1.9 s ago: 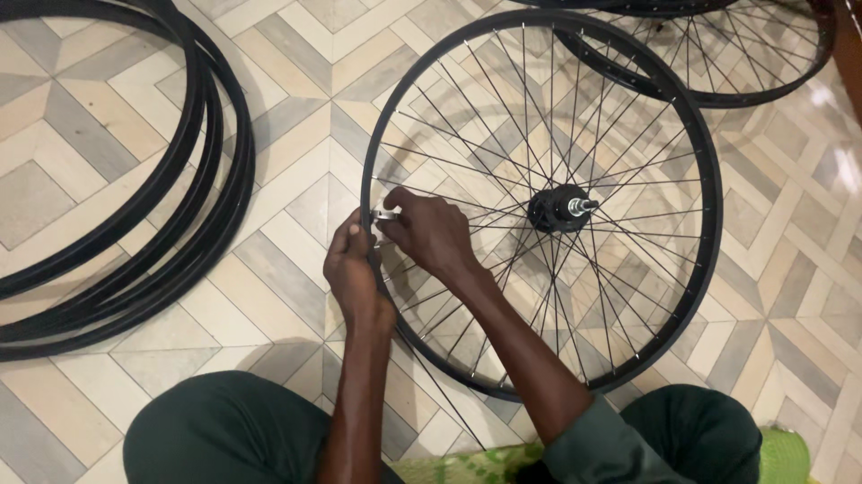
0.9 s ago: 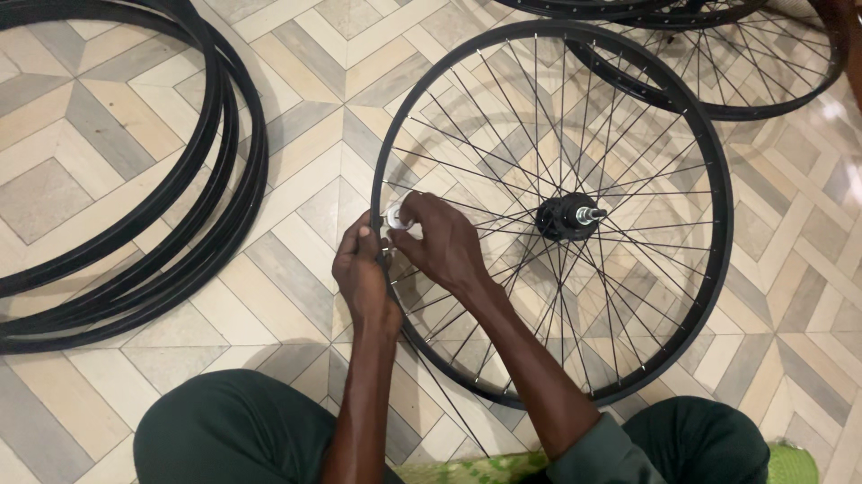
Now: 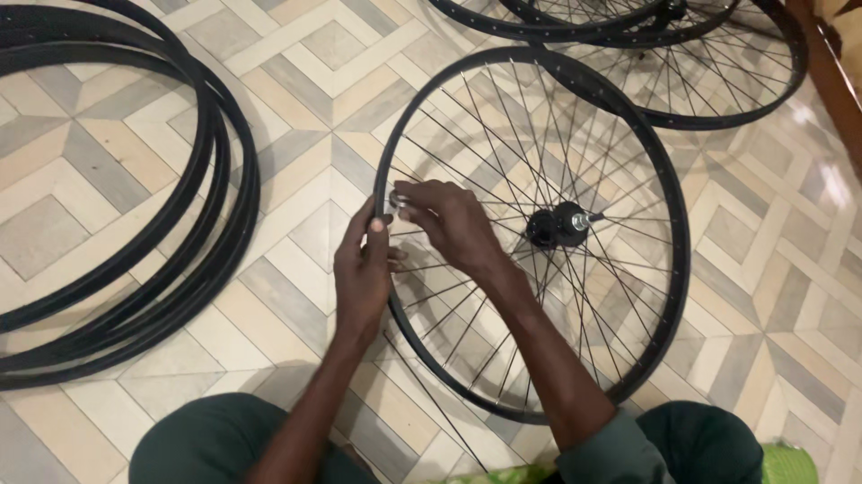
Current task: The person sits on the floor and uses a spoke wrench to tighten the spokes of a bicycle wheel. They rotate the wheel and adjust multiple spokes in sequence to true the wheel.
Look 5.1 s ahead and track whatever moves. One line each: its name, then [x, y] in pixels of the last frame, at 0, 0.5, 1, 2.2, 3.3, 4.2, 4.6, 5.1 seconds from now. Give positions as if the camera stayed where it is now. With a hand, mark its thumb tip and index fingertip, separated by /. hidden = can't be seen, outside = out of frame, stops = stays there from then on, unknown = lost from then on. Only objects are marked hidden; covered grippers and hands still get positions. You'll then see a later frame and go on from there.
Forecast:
round silver spoke wrench: [399, 200] [391, 204] [393, 207] [396, 224] [393, 221] [397, 221] stops
left hand: [381, 222]/[383, 199] [369, 225]/[371, 209] [367, 225]/[371, 211] [377, 233]/[380, 222] stops
right hand: [400, 212]/[393, 184] [388, 226]/[396, 196] [386, 225]/[399, 198] [399, 231]/[404, 217] [397, 212]/[404, 220] [404, 229]/[400, 204] [404, 229]/[417, 221] [394, 243]/[411, 213]

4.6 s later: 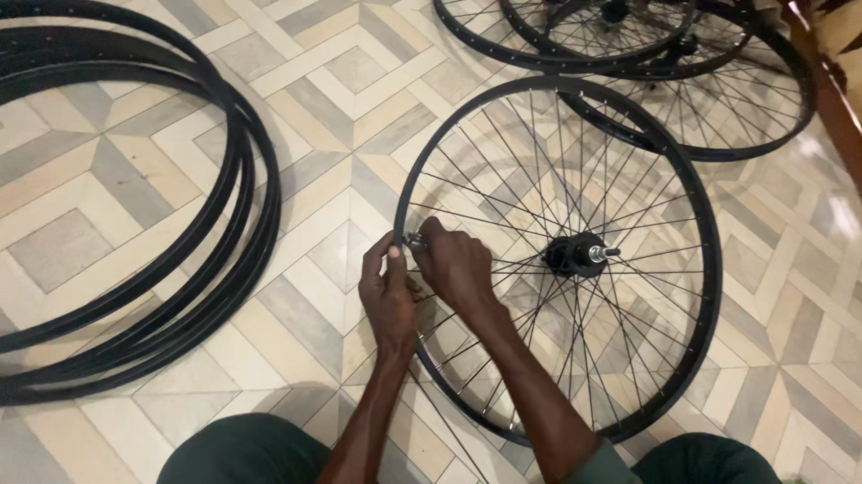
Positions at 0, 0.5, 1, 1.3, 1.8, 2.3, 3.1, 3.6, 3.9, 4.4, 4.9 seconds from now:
round silver spoke wrench: [415, 239] [418, 242] [416, 237] [419, 244] [416, 245] [458, 186] [430, 179] [451, 184] [430, 180] [449, 185] [423, 213]
left hand: [395, 248]/[396, 233] [395, 249]/[397, 237] [395, 249]/[400, 238] [396, 252]/[401, 240] [397, 253]/[401, 243] [397, 251]/[400, 240] [398, 255]/[399, 242] [399, 251]/[399, 239] [398, 251]/[400, 239] [405, 232]/[401, 216] [400, 239]/[403, 222]
right hand: [419, 250]/[431, 241] [409, 263]/[426, 234] [410, 250]/[420, 240] [416, 245]/[435, 233] [415, 231]/[433, 241] [448, 193]/[457, 167] [426, 183]/[437, 180] [437, 192]/[451, 160] [430, 172]/[438, 175] [441, 202]/[456, 171] [433, 194]/[433, 215]

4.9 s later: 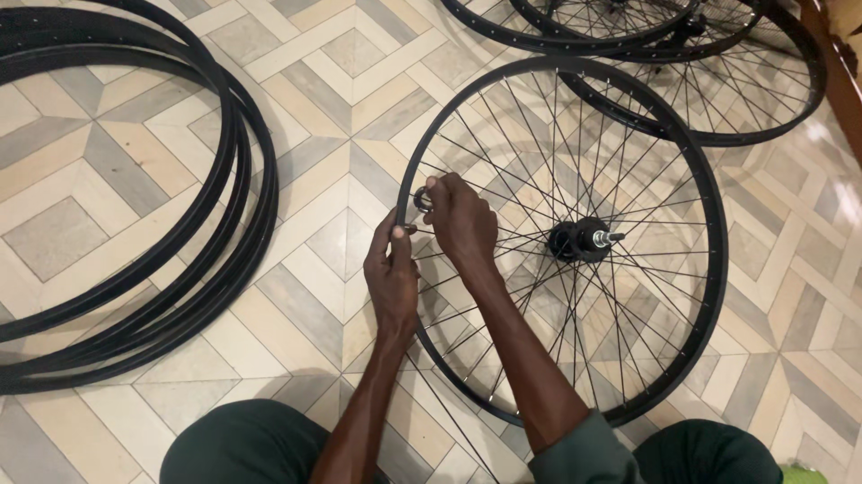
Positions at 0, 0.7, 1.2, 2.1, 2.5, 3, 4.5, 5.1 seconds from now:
round silver spoke wrench: [423, 200] [420, 202] [442, 198] [412, 234] [410, 238] [413, 234] [411, 236] [414, 227]
left hand: [399, 227]/[403, 209] [390, 236]/[399, 236] [387, 233]/[394, 234] [389, 239]/[397, 237] [389, 236]/[398, 235] [390, 237]/[397, 232] [400, 240]/[398, 222] [396, 237]/[397, 232]
right hand: [433, 181]/[432, 202] [412, 211]/[427, 195] [431, 213]/[446, 192] [402, 256]/[415, 228] [408, 252]/[416, 234] [410, 256]/[421, 230] [423, 245]/[408, 222] [411, 241]/[432, 214]

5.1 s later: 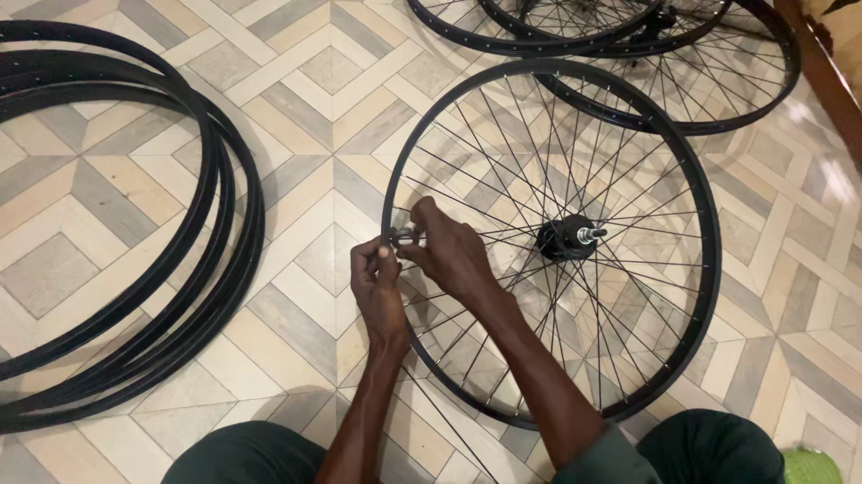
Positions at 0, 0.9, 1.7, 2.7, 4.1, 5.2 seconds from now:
round silver spoke wrench: [403, 237] [402, 239] [399, 242] [404, 223] [405, 226] [426, 229]
left hand: [385, 248]/[387, 243] [384, 247]/[389, 243] [384, 250]/[388, 244] [381, 245]/[388, 225] [378, 245]/[388, 227] [385, 231]/[387, 214]
right hand: [401, 251]/[419, 223] [400, 251]/[413, 239] [397, 258]/[410, 247] [406, 227]/[415, 220] [403, 249]/[410, 216] [419, 247]/[421, 211]

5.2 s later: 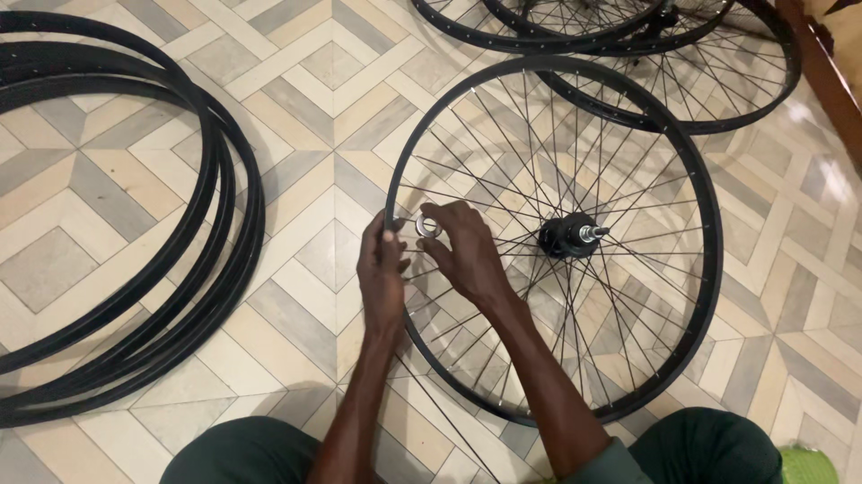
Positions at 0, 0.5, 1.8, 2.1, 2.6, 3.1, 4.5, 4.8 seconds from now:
round silver spoke wrench: [427, 226] [404, 224] [407, 216] [416, 196] [409, 237] [403, 238] [406, 235] [407, 225]
left hand: [385, 228]/[388, 210] [383, 235]/[390, 217] [379, 238]/[388, 219] [380, 238]/[388, 223] [387, 237]/[392, 231] [382, 240]/[390, 233] [386, 240]/[391, 234] [384, 235]/[393, 224]
right hand: [420, 244]/[422, 208] [406, 229]/[419, 221] [401, 223]/[421, 212] [413, 196]/[437, 201] [416, 242]/[414, 225] [397, 256]/[410, 231] [402, 248]/[413, 234] [405, 245]/[414, 223]

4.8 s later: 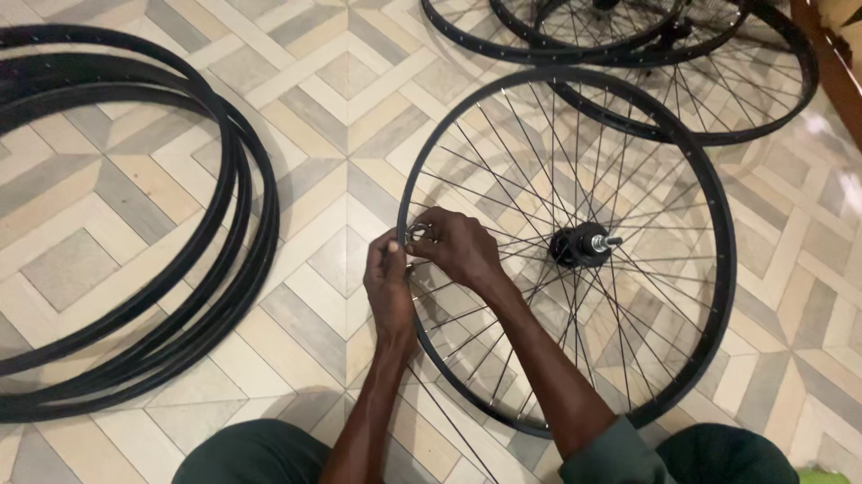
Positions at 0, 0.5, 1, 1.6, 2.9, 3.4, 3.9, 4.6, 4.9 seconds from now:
round silver spoke wrench: [418, 233] [427, 208] [441, 211] [417, 242] [413, 243] [419, 246] stops
left hand: [395, 242]/[403, 231] [400, 248]/[402, 234] [403, 250]/[403, 242] [399, 249]/[402, 243] [396, 251]/[402, 252] [397, 251]/[401, 247] [399, 248]/[404, 243] [398, 251]/[404, 255] [395, 253]/[403, 256]
right hand: [415, 253]/[425, 230] [426, 214]/[440, 215] [431, 222]/[444, 206] [417, 257]/[420, 231] [419, 248]/[417, 229] [417, 269]/[427, 243] [419, 260]/[425, 246] [425, 264]/[426, 233] [411, 268]/[420, 246]

